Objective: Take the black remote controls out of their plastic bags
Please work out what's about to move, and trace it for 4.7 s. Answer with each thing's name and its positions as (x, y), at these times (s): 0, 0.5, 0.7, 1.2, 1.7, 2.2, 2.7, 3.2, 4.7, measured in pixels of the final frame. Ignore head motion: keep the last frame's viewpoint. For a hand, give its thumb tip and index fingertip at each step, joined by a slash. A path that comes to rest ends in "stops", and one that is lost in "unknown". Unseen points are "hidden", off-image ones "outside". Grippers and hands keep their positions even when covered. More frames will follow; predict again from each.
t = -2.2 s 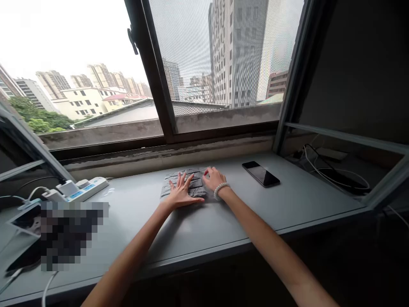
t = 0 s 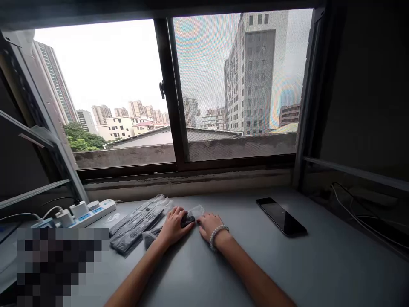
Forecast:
black remote control: (160, 232) (159, 240) (156, 243) (157, 243) (162, 242) (158, 234) (154, 232) (148, 236) hidden
clear plastic bag: (189, 217) (193, 227) (199, 223) (205, 226) (207, 231) (206, 222) (199, 218) (199, 222) (188, 220)
left hand: (192, 222)/(189, 216) (200, 230)/(197, 224) (201, 231)/(198, 223) (205, 235)/(201, 225) (211, 240)/(207, 229) (206, 228)/(203, 218) (200, 227)/(199, 211) (200, 230)/(202, 211) (190, 219)/(192, 218)
right hand: (200, 226)/(198, 224) (206, 224)/(204, 224) (211, 219)/(207, 210) (216, 213)/(218, 219) (211, 214)/(215, 221) (216, 209)/(218, 217) (208, 221)/(211, 217) (199, 221)/(202, 223) (211, 209)/(211, 205)

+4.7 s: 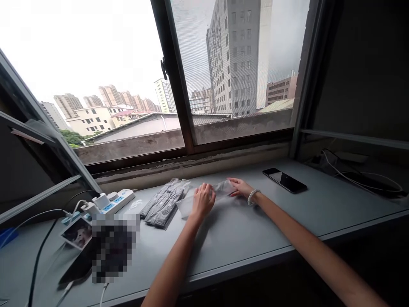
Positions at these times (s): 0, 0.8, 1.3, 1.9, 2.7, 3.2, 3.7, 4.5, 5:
black remote control: hidden hidden hidden (181, 202) (188, 201) (192, 201) (194, 202) (196, 197) (197, 200)
clear plastic bag: (208, 194) (227, 171) (233, 178) stops
clear plastic bag: hidden hidden hidden (201, 184) (208, 186) (210, 185) (215, 188) (216, 193) (217, 193)
left hand: (212, 191)/(213, 191) (189, 189)/(184, 185) (180, 197)/(175, 194) (203, 190)/(200, 180) (213, 191)/(207, 183) (212, 190)/(206, 183) (216, 193)/(212, 184) (222, 199)/(221, 187) (222, 199)/(221, 186)
right hand: (227, 182)/(225, 180) (245, 169)/(243, 170) (253, 174)/(254, 166) (227, 179)/(225, 176) (227, 178)/(227, 179) (228, 179)/(224, 179) (230, 179)/(226, 178) (224, 188)/(227, 195) (222, 188)/(221, 190)

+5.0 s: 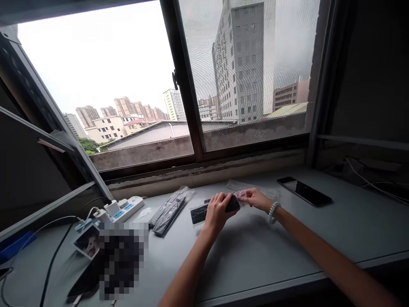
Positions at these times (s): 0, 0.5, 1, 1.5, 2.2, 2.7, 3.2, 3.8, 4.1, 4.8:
black remote control: (211, 211) (210, 209) (227, 196) (252, 185) (226, 206) (234, 213) stops
clear plastic bag: (230, 203) (229, 202) (211, 202) (209, 201) (206, 191) (231, 203) (233, 197) (252, 187) (250, 187) (245, 187)
left hand: (236, 209)/(234, 195) (235, 209)/(234, 195) (226, 203)/(224, 192) (215, 192)/(211, 191) (204, 185)/(203, 187) (231, 198)/(231, 203) (227, 192)/(223, 194) (199, 192)/(196, 190) (193, 199)/(187, 193) (186, 205)/(180, 198)
right hand: (236, 198)/(234, 200) (234, 199)/(235, 204) (241, 188)/(241, 191) (269, 174)/(266, 176) (238, 206)/(238, 194) (240, 206)/(243, 178) (246, 186)/(246, 186) (268, 185)/(268, 183) (260, 183)/(259, 182) (258, 190)/(255, 190)

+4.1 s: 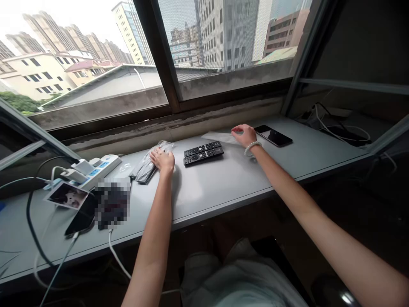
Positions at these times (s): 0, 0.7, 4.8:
left hand: (168, 153)/(161, 148) (163, 159)/(155, 153) (209, 156)/(211, 147)
right hand: (233, 133)/(232, 132) (231, 140)/(228, 140) unknown

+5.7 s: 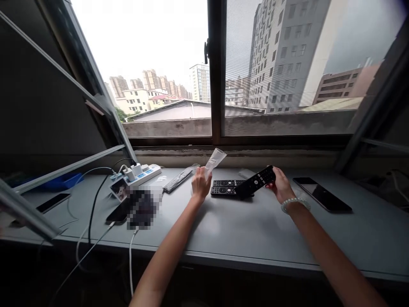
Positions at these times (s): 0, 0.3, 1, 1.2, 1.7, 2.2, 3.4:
black remote control: (255, 182) (235, 194) (231, 200) (231, 200) (235, 198) stops
clear plastic bag: (210, 166) (216, 168) (220, 168) (225, 175) (229, 186) (260, 153) (260, 178)
left hand: (208, 172)/(206, 170) (214, 174)/(212, 171) (217, 175)/(214, 168) (223, 181)/(220, 177) (228, 189)/(229, 181) (242, 203)/(239, 179) (219, 181)/(219, 177)
right hand: (272, 166)/(270, 171) (246, 183)/(250, 180) (239, 203)/(237, 197) (237, 204)/(236, 197) (237, 191)/(237, 186) (276, 169)/(267, 164) (271, 177)/(275, 178)

